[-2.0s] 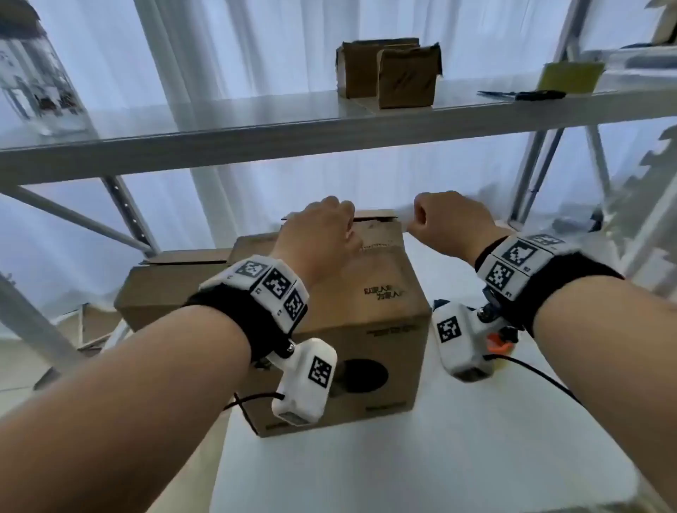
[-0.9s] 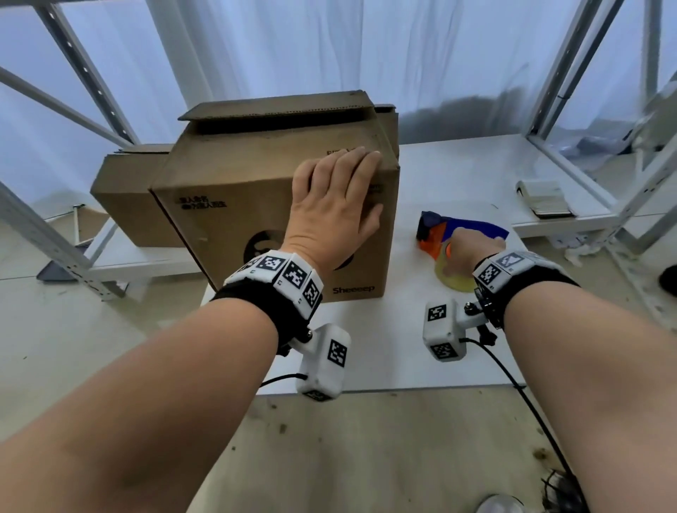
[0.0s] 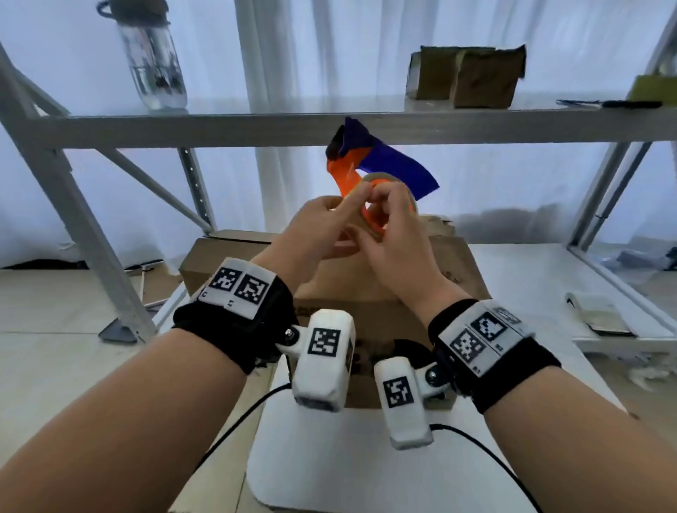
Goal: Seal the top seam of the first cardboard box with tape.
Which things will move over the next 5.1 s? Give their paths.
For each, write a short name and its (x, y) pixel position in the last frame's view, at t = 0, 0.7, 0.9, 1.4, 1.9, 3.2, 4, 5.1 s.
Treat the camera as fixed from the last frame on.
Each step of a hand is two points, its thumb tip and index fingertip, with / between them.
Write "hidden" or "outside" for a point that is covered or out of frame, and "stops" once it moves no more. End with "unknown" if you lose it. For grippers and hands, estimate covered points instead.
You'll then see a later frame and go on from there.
large printed cardboard box: (386, 312) (386, 312) (386, 312) (375, 312) (405, 335) (415, 340) stops
orange and blue tape dispenser: (372, 175) (351, 210) (363, 198) (389, 203) (385, 208) (365, 235) (362, 226) (387, 234)
left hand: (369, 183)/(365, 203) (348, 216)/(351, 213) (311, 199)/(312, 200) (331, 248)/(317, 228) (353, 277)/(335, 254) (287, 183)/(331, 236) (295, 213)/(297, 227) (340, 282)/(309, 262)
right hand: (347, 223)/(363, 194) (351, 217)/(361, 183) (366, 206)/(378, 175) (388, 203)/(407, 195) (381, 210)/(399, 191) (392, 238)/(372, 206) (391, 227)/(359, 195) (371, 231)/(357, 193)

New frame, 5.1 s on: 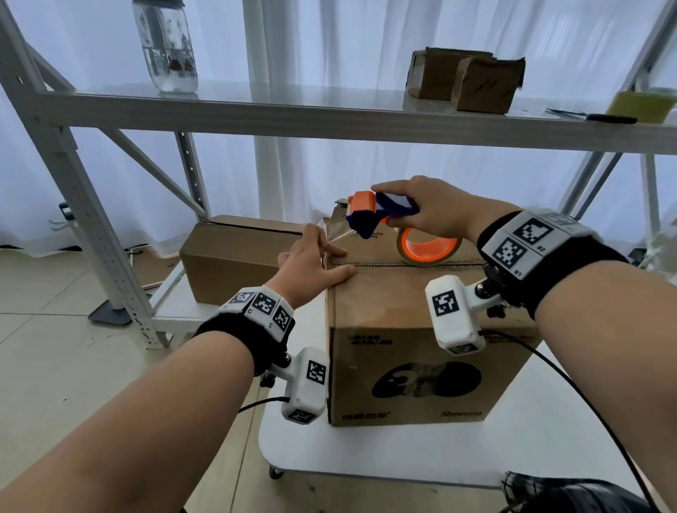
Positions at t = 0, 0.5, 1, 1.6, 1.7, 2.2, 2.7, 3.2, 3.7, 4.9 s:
orange and blue tape dispenser: (407, 225) (405, 239) (392, 239) (409, 232) (418, 238) (405, 245) (397, 246) (396, 248) (396, 248) (389, 240)
left hand: (355, 268)/(327, 248) (350, 240)/(332, 243) (305, 230)/(304, 243) (290, 231)/(296, 244) (286, 238)/(293, 250) (275, 249)/(281, 265) (285, 248)/(280, 267) (309, 270)/(292, 297) (330, 276)/(316, 308) (344, 273)/(335, 239)
right hand: (386, 222)/(372, 187) (368, 246)/(371, 202) (356, 221)/(382, 221) (362, 214)/(384, 204) (371, 226)/(390, 215) (358, 235)/(380, 223) (349, 240)/(374, 229) (348, 242)/(368, 224) (348, 244)/(372, 229) (338, 233)/(370, 222)

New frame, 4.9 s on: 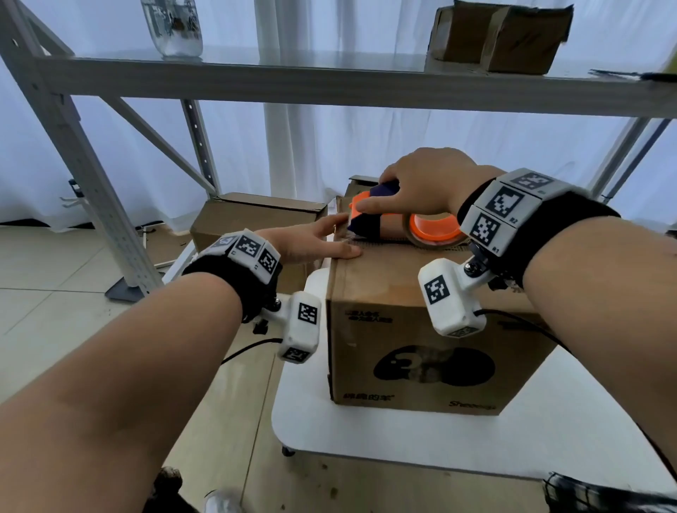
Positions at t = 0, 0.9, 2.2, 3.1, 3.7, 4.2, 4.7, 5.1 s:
large printed cardboard box: (432, 309) (434, 313) (438, 316) (391, 297) stops
orange and blue tape dispenser: (410, 216) (417, 219) (453, 235) (409, 217) (415, 220) (444, 224) (436, 231) (435, 229)
left hand: (360, 251)/(350, 216) (370, 255)/(359, 223) (388, 248)/(380, 223) (335, 220)/(328, 202) (351, 234)/(345, 212) (347, 233)/(342, 211) (371, 243)/(366, 220) (385, 246)/(371, 208)
right hand: (355, 207)/(388, 196) (379, 234)/(367, 184) (416, 245)/(410, 198) (376, 223)/(384, 190) (380, 222)/(375, 186) (405, 231)/(403, 192) (402, 237)/(402, 198) (403, 236)/(403, 200)

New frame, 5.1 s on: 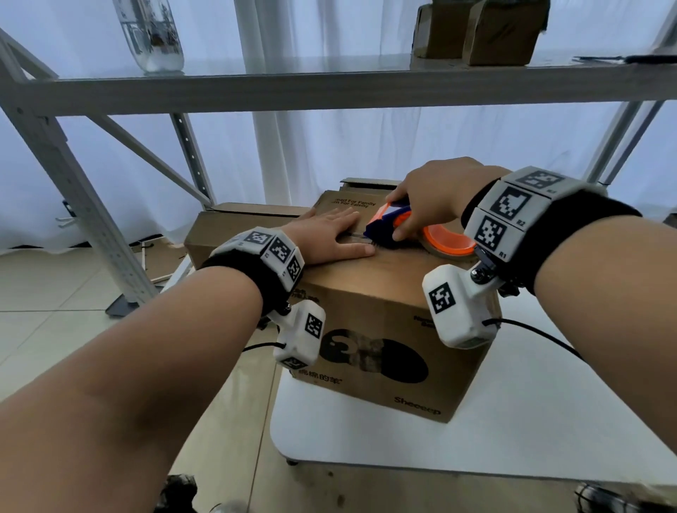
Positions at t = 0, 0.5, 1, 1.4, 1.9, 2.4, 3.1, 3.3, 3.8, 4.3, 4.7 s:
large printed cardboard box: (386, 301) (386, 301) (385, 303) (368, 299) (371, 299) (376, 298) (370, 299) (367, 296) (368, 297) (359, 295) (350, 296)
orange and blue tape dispenser: (423, 227) (430, 226) (426, 227) (415, 222) (455, 226) (469, 229) (450, 204) (464, 221) (466, 232) (455, 228) (440, 228)
left hand: (373, 248)/(358, 210) (373, 250)/(356, 220) (382, 254)/(355, 219) (371, 248)/(349, 211) (371, 248)/(349, 214) (393, 249)/(366, 211) (408, 263)/(367, 208) (404, 261)/(363, 215) (371, 240)/(342, 210) (386, 252)/(370, 222) (382, 248)/(356, 230)
right hand: (391, 237)/(390, 200) (394, 237)/(388, 196) (393, 239)/(391, 199) (382, 214)/(368, 183) (411, 223)/(408, 195) (423, 227)/(420, 200) (403, 196)/(402, 168) (415, 217)/(414, 191) (426, 222)/(423, 200) (413, 221)/(409, 199) (400, 222)/(396, 196)

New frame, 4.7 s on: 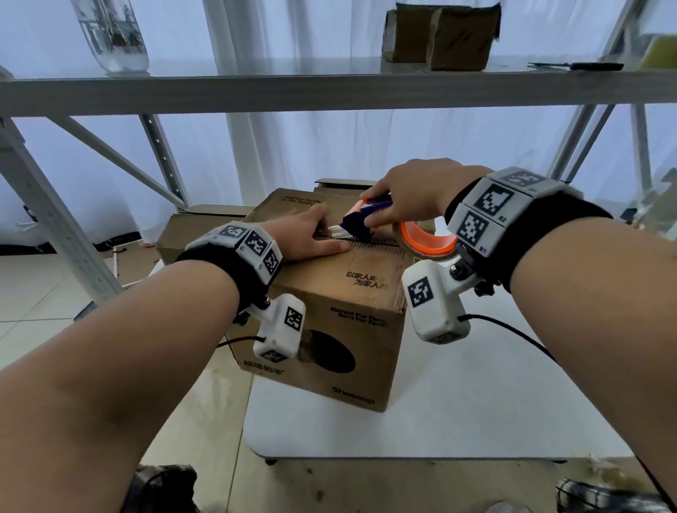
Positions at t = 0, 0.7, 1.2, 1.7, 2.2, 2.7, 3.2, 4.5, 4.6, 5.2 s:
large printed cardboard box: (319, 294) (318, 292) (315, 292) (299, 286) (298, 285) (296, 286) (293, 279) (302, 270) stops
orange and blue tape dispenser: (402, 225) (420, 239) (422, 241) (390, 231) (434, 248) (433, 249) (423, 239) (420, 279) (418, 282) (432, 315)
left hand: (348, 246)/(324, 229) (331, 242)/(318, 218) (369, 253)/(350, 221) (341, 244)/(329, 218) (342, 242)/(327, 216) (359, 248)/(341, 220) (374, 263)/(361, 218) (352, 253)/(371, 223) (359, 233)/(367, 222) (365, 237)/(369, 214)
right hand: (363, 220)/(360, 196) (381, 233)/(375, 204) (384, 233)/(380, 199) (354, 220)/(350, 191) (399, 237)/(395, 205) (399, 238)/(395, 206) (386, 227)/(385, 199) (404, 271)/(422, 224) (402, 274)/(417, 224) (413, 315)/(421, 262)

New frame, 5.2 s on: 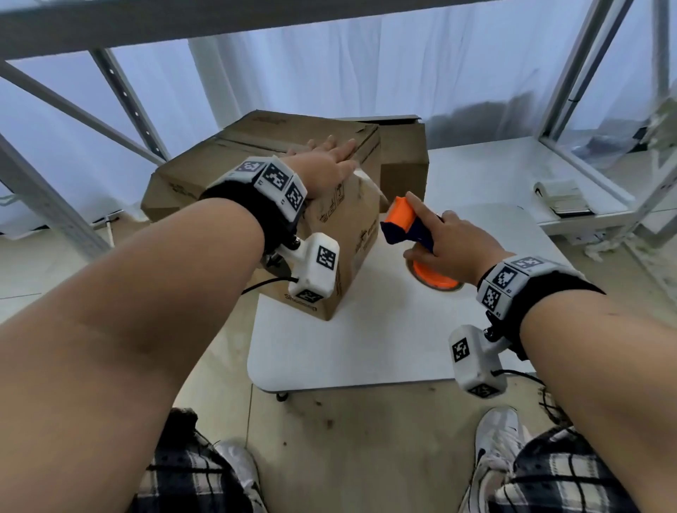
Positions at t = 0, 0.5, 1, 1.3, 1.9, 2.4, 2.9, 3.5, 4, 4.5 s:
orange and blue tape dispenser: (423, 245) (407, 248) (408, 242) (401, 245) (409, 234) (401, 236) (403, 239) (406, 260) (403, 245) (400, 232)
right hand: (404, 247)/(409, 191) (383, 246)/(381, 195) (389, 248)/(385, 193) (380, 245)/(377, 195) (396, 236)/(378, 194) (383, 216)/(389, 205) (383, 235)/(373, 190) (389, 255)/(396, 207) unknown

